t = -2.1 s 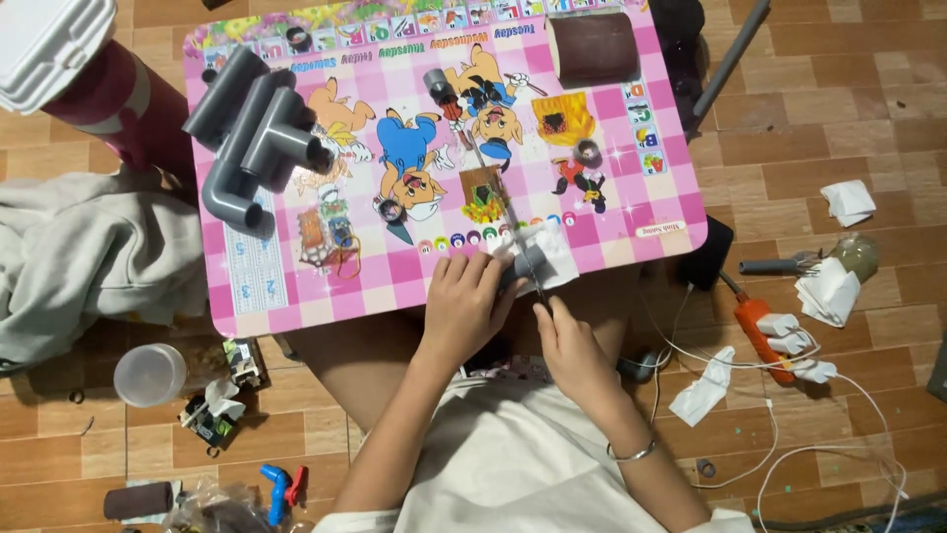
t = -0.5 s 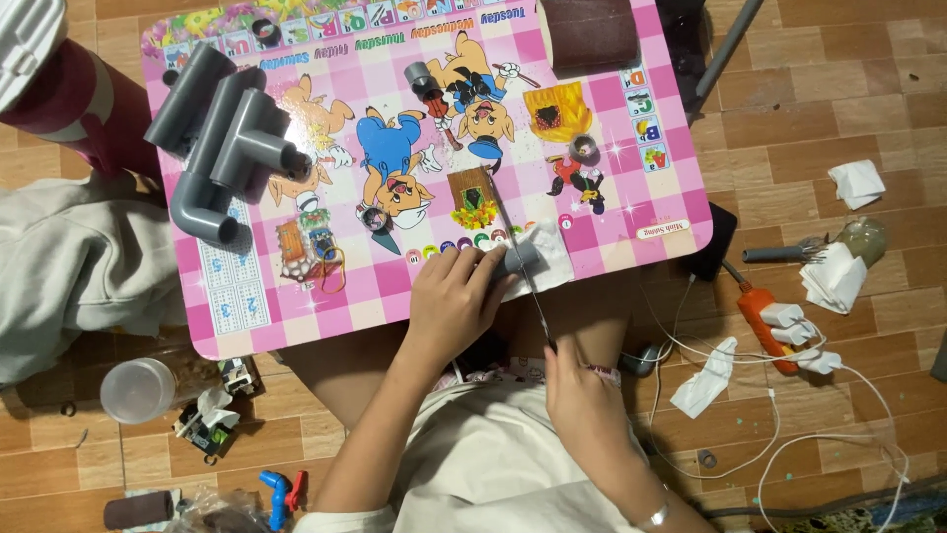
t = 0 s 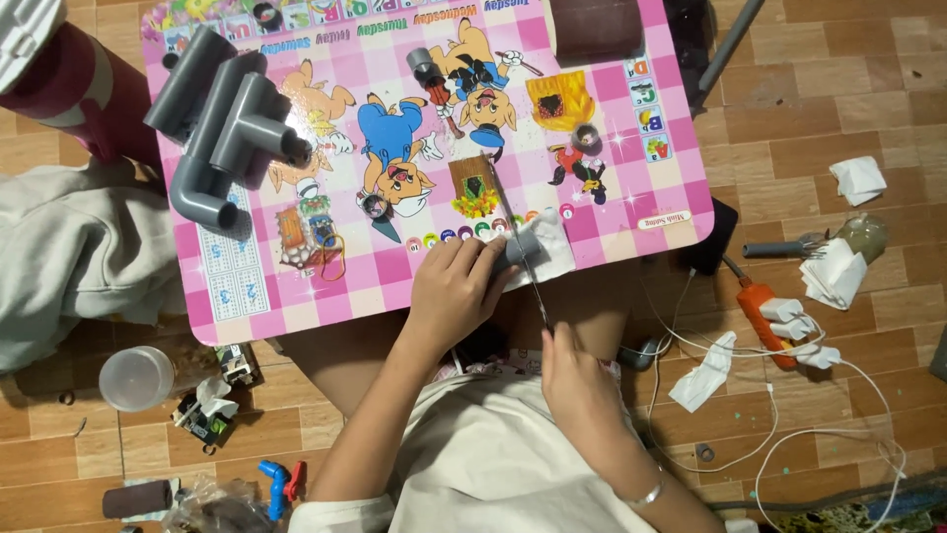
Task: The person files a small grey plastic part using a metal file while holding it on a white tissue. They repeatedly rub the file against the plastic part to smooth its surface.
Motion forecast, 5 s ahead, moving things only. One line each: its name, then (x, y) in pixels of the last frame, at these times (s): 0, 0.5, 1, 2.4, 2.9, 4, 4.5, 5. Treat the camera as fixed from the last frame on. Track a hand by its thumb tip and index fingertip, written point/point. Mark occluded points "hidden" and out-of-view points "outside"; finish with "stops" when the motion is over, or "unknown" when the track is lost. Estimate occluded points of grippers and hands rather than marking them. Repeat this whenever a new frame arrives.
long thin metal file: (519, 249) (508, 219) (520, 252) (528, 273) (524, 263) (517, 231) (522, 254) (502, 211)
right hand: (545, 337)/(555, 340) (536, 311)/(545, 310) (541, 333)/(556, 325) (555, 353)/(555, 348) (547, 348)/(554, 334) (536, 314)/(547, 310) (543, 340)/(554, 336) (536, 309)/(545, 311)

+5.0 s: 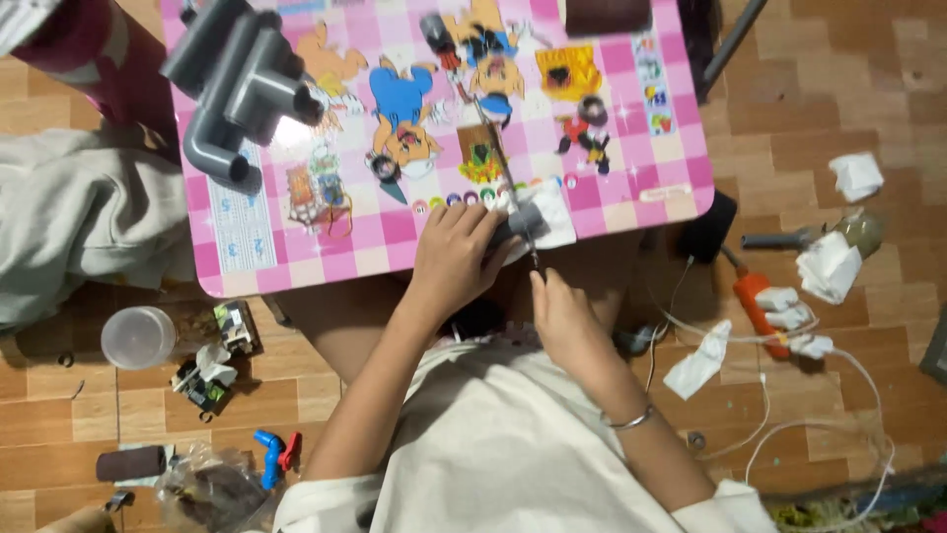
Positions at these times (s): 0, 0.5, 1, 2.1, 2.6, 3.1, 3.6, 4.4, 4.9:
short grey plastic pipe: (513, 224) (514, 223) (507, 214) (484, 214) (478, 216) (478, 216) (478, 216) (511, 247) (515, 253)
long thin metal file: (507, 181) (524, 218) (541, 251) (516, 206) (515, 201) (513, 201) (515, 206) (536, 284) (518, 237)
white tissue sheet: (546, 218) (546, 218) (546, 218) (532, 190) (528, 194) (528, 194) (528, 194) (546, 233) (549, 238)
left hand: (514, 232)/(505, 210) (514, 234)/(505, 213) (509, 226)/(498, 207) (509, 260)/(507, 246) (522, 285)/(535, 262) (535, 295)/(533, 259) (551, 323)/(556, 300) (509, 255)/(497, 225) (507, 262)/(504, 229)
right hand: (538, 278)/(547, 283) (537, 306)/(545, 310) (572, 342)/(565, 352) (561, 288)/(558, 298) (560, 287)/(554, 302) (559, 292)/(556, 306) (561, 293)/(558, 304) (569, 364)/(576, 359) (544, 330)/(554, 334)

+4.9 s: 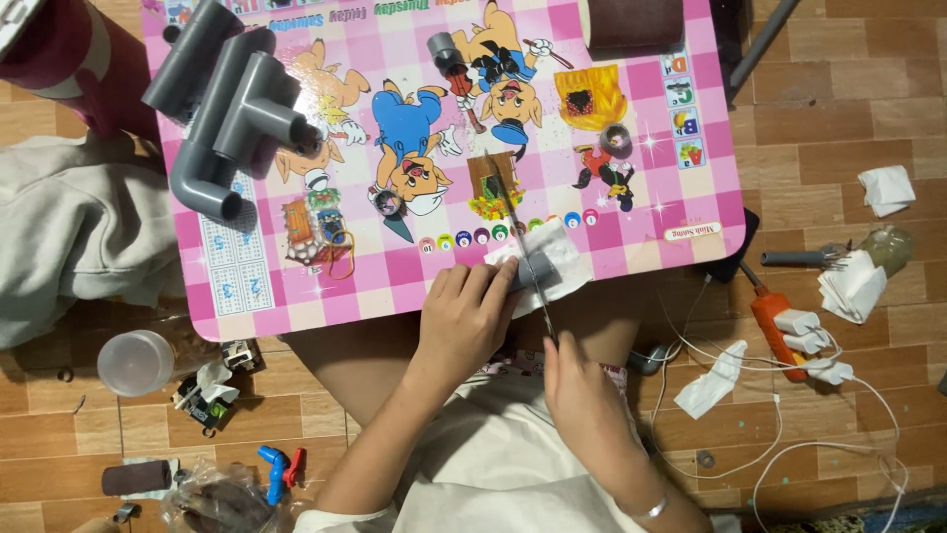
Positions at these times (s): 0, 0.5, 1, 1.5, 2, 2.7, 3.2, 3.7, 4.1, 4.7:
short grey plastic pipe: (521, 274) (521, 272) (520, 265) (525, 264) (524, 256) (528, 257) (524, 259) (523, 257) (521, 255) (523, 265)
long thin metal file: (524, 252) (529, 256) (525, 258) (528, 251) (530, 250) (521, 217) (530, 253) (529, 252) (534, 259) (533, 269)
right hand: (549, 352)/(559, 354) (548, 353)/(560, 344) (557, 352)/(567, 364) (550, 344)/(563, 338) (552, 343)/(564, 338) (543, 315)/(554, 314) (550, 342)/(563, 332) (554, 344)/(565, 337) (562, 359)/(569, 367) (554, 363)/(564, 356)

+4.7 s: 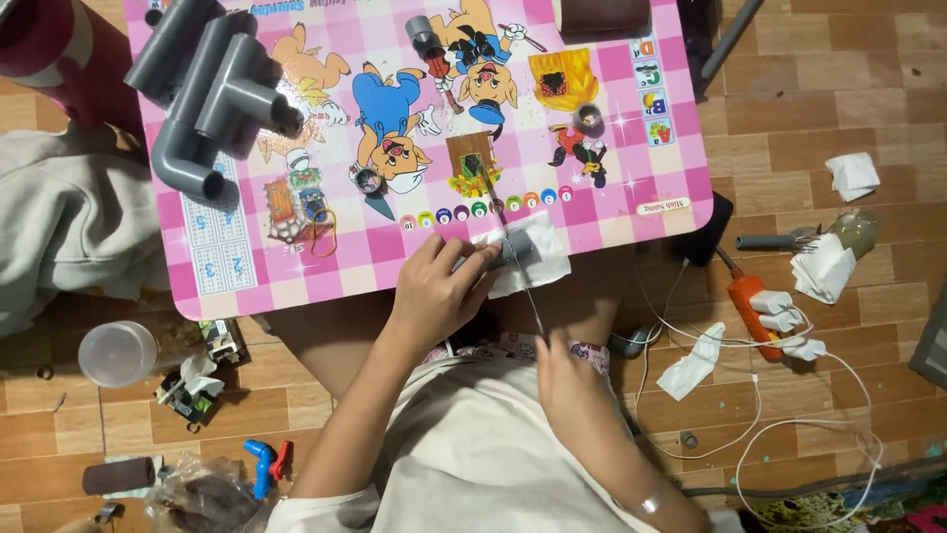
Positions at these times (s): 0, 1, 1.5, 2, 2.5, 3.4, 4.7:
short grey plastic pipe: (505, 250) (497, 249) (495, 252) (494, 251) (487, 233) (502, 244) (505, 257)
long thin metal file: (515, 256) (510, 247) (500, 217) (501, 234) (493, 212) (502, 227) (500, 214)
left hand: (492, 265)/(495, 246) (493, 262)/(489, 248) (496, 261)/(489, 246) (492, 263)/(485, 241) (488, 248)/(478, 224) (489, 255)/(491, 238) (501, 269)/(498, 258)
right hand: (536, 346)/(546, 341) (535, 332)/(548, 331) (527, 306)/(535, 307) (527, 315)/(537, 310) (533, 297)/(540, 311) (537, 319)/(550, 318) (529, 311)/(540, 304)

